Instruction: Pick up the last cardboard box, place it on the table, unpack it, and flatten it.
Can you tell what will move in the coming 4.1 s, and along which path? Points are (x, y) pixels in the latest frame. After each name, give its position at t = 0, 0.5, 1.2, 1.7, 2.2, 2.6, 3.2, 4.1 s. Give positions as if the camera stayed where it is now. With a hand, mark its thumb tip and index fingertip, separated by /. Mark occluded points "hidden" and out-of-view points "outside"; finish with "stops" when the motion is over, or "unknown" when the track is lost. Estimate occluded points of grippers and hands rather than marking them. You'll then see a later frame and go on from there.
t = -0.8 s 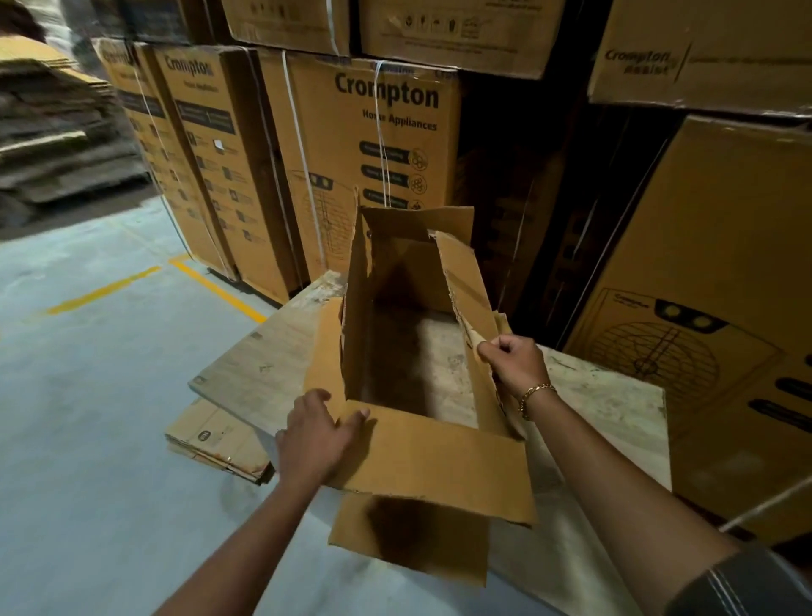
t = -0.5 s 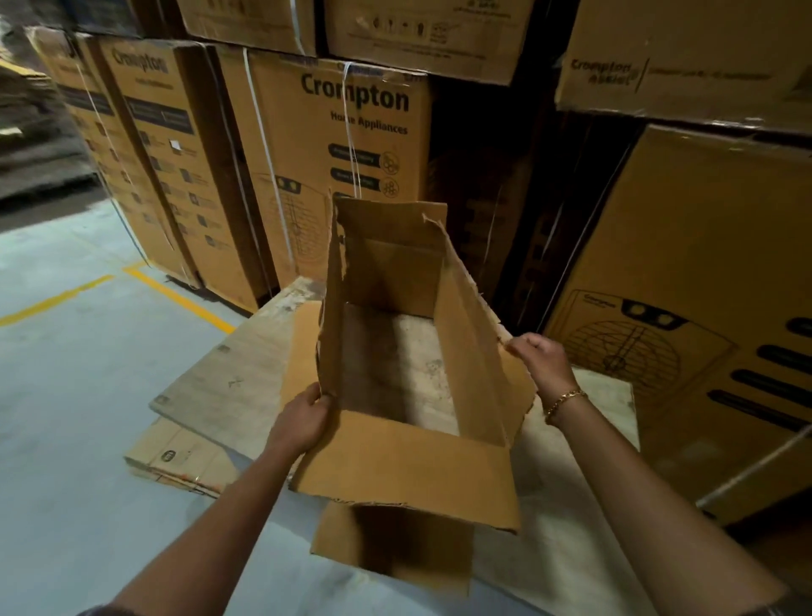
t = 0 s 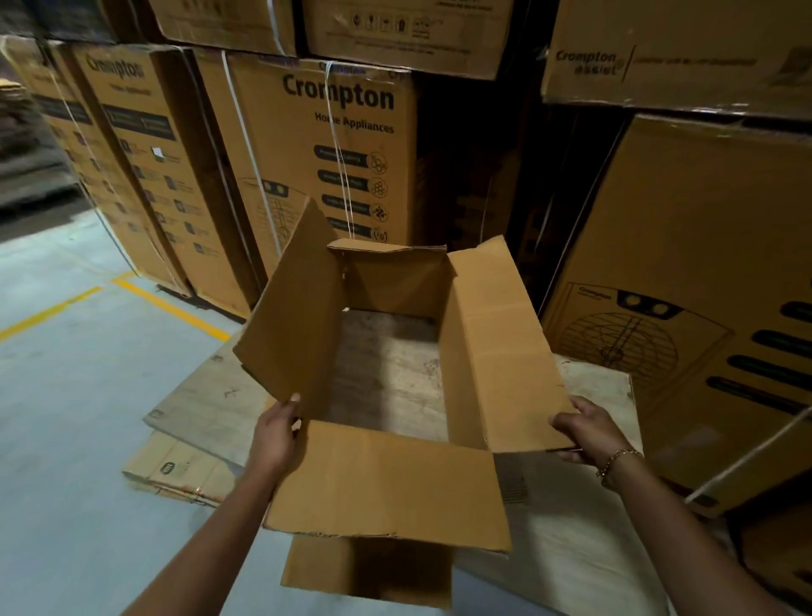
brown cardboard box: (396, 387) (387, 386) (369, 344) (364, 359) (335, 322) (320, 316) (363, 444) (379, 440)
left hand: (295, 395)/(306, 402) (336, 383)/(346, 398) (354, 442)/(359, 379) (294, 414)/(314, 394) (250, 320)/(261, 311) (225, 332)/(247, 322) (212, 531)/(259, 502) (249, 468)/(244, 477)
right hand: (553, 419)/(551, 401) (533, 452)/(548, 449) (432, 455)/(443, 391) (435, 471)/(433, 421) (420, 358)/(427, 337) (417, 394)/(409, 368) outside/(383, 569) (456, 581)/(497, 600)

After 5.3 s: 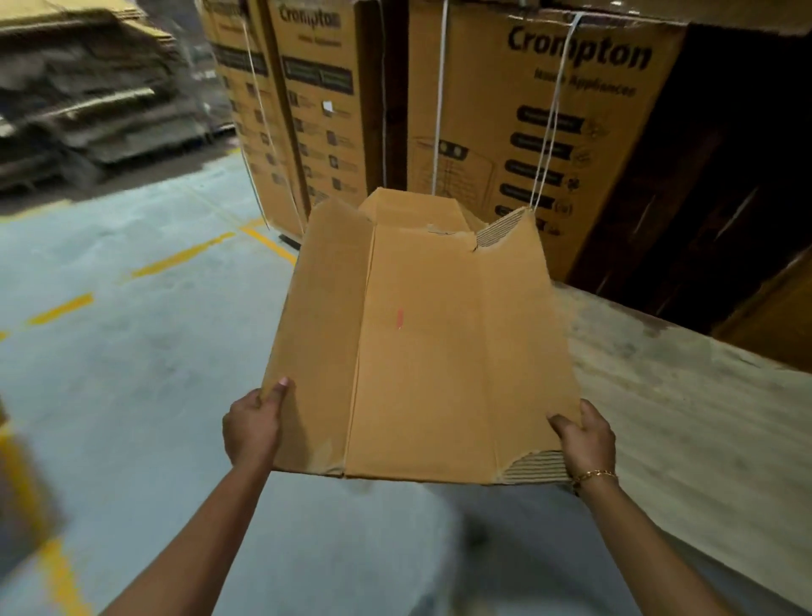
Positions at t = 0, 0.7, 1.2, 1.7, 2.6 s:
brown cardboard box: (419, 337) (279, 256) (285, 254) (311, 291) (335, 358)
left hand: (278, 376)/(276, 415) (169, 264)/(170, 290) (204, 248)/(202, 267) (247, 283)/(244, 297) (277, 365)/(274, 373)
right hand: (551, 416)/(556, 411) (366, 316)/(374, 311) (337, 306)/(348, 308) (344, 333)/(361, 339) (358, 410)/(365, 413)

